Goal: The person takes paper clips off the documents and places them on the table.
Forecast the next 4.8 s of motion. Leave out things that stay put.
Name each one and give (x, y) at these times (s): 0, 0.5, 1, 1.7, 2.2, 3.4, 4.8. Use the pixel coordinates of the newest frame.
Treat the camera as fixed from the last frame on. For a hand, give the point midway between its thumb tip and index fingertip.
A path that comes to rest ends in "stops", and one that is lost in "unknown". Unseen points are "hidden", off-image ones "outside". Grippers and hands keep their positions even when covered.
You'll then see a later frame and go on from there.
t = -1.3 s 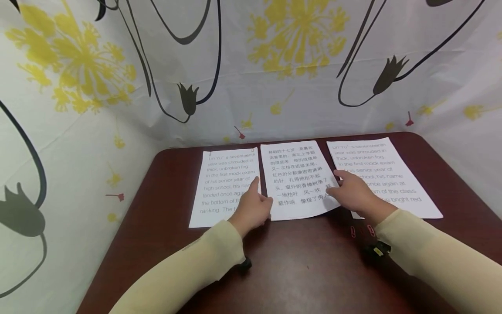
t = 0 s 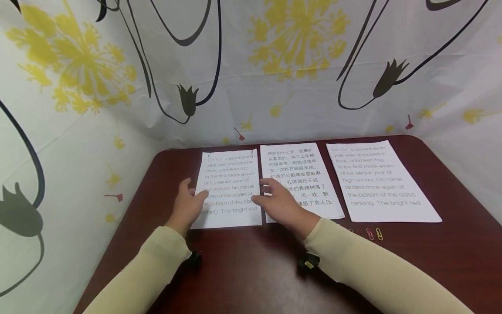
English text document: (227, 188) (227, 188) (227, 188) (227, 188) (226, 188) (222, 179) (231, 178)
green paper clip: (210, 155) (210, 155) (210, 155) (209, 155) (209, 155) (202, 144) (203, 142)
left hand: (201, 184) (198, 186) (193, 185) (191, 184) (188, 185) (193, 180) (200, 168)
right hand: (261, 188) (251, 190) (252, 189) (255, 188) (255, 188) (258, 184) (270, 170)

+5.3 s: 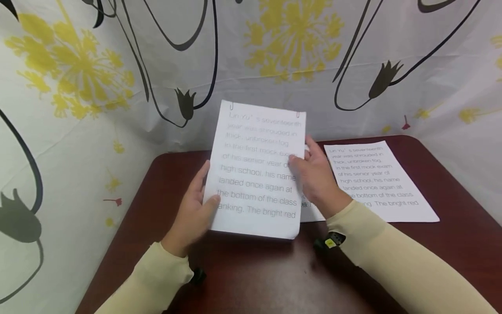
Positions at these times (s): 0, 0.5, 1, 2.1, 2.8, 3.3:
English text document: (256, 168) (282, 166) (290, 176) (300, 185) stops
red paper clip: (297, 114) (332, 104) (336, 111) (350, 124) (351, 115) (368, 108)
green paper clip: (231, 106) (251, 98) (249, 112) (260, 125) stops
left hand: (218, 178) (239, 184) (245, 165) (260, 158) stops
right hand: (300, 143) (337, 124) (343, 129) (354, 118) (352, 112) (367, 107)

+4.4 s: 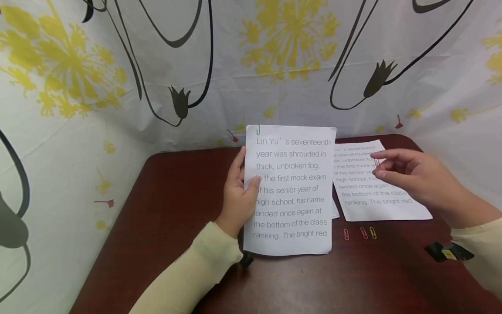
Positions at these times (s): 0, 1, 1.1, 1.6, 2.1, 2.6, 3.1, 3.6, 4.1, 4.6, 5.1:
red paper clip: (377, 163) (383, 216) (382, 219) (381, 229) stops
right hand: (378, 168) (386, 218) (385, 222) (383, 231) (380, 222) (362, 177) (329, 146) (292, 131) (271, 130) (268, 131) (266, 130)

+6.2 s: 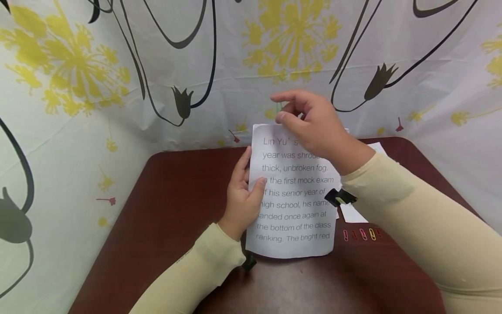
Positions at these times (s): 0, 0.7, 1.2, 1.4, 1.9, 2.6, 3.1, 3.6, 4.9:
green paper clip: (279, 107) (320, 121) (349, 149) (356, 157) (367, 181) (379, 211) (385, 225) (387, 230) hidden
right hand: (278, 107) (318, 123) (349, 151) (356, 160) (369, 183) (381, 212) (386, 228) (388, 231) (348, 186)

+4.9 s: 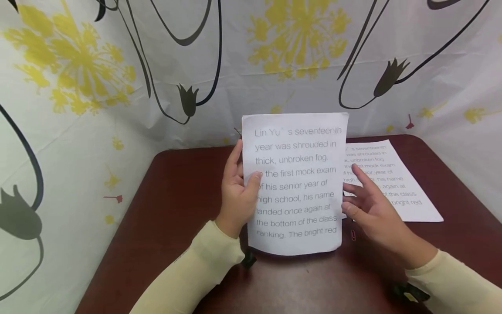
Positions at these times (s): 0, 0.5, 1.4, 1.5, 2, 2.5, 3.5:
English text document: (294, 183) (286, 180) (273, 174) (272, 172) (269, 167) (247, 172) (228, 181)
left hand: (256, 156) (246, 151) (237, 163) (238, 169) (239, 179) (221, 179) (202, 183)
right hand: (352, 185) (337, 189) (318, 175) (317, 171) (311, 162) (290, 178) (263, 188)

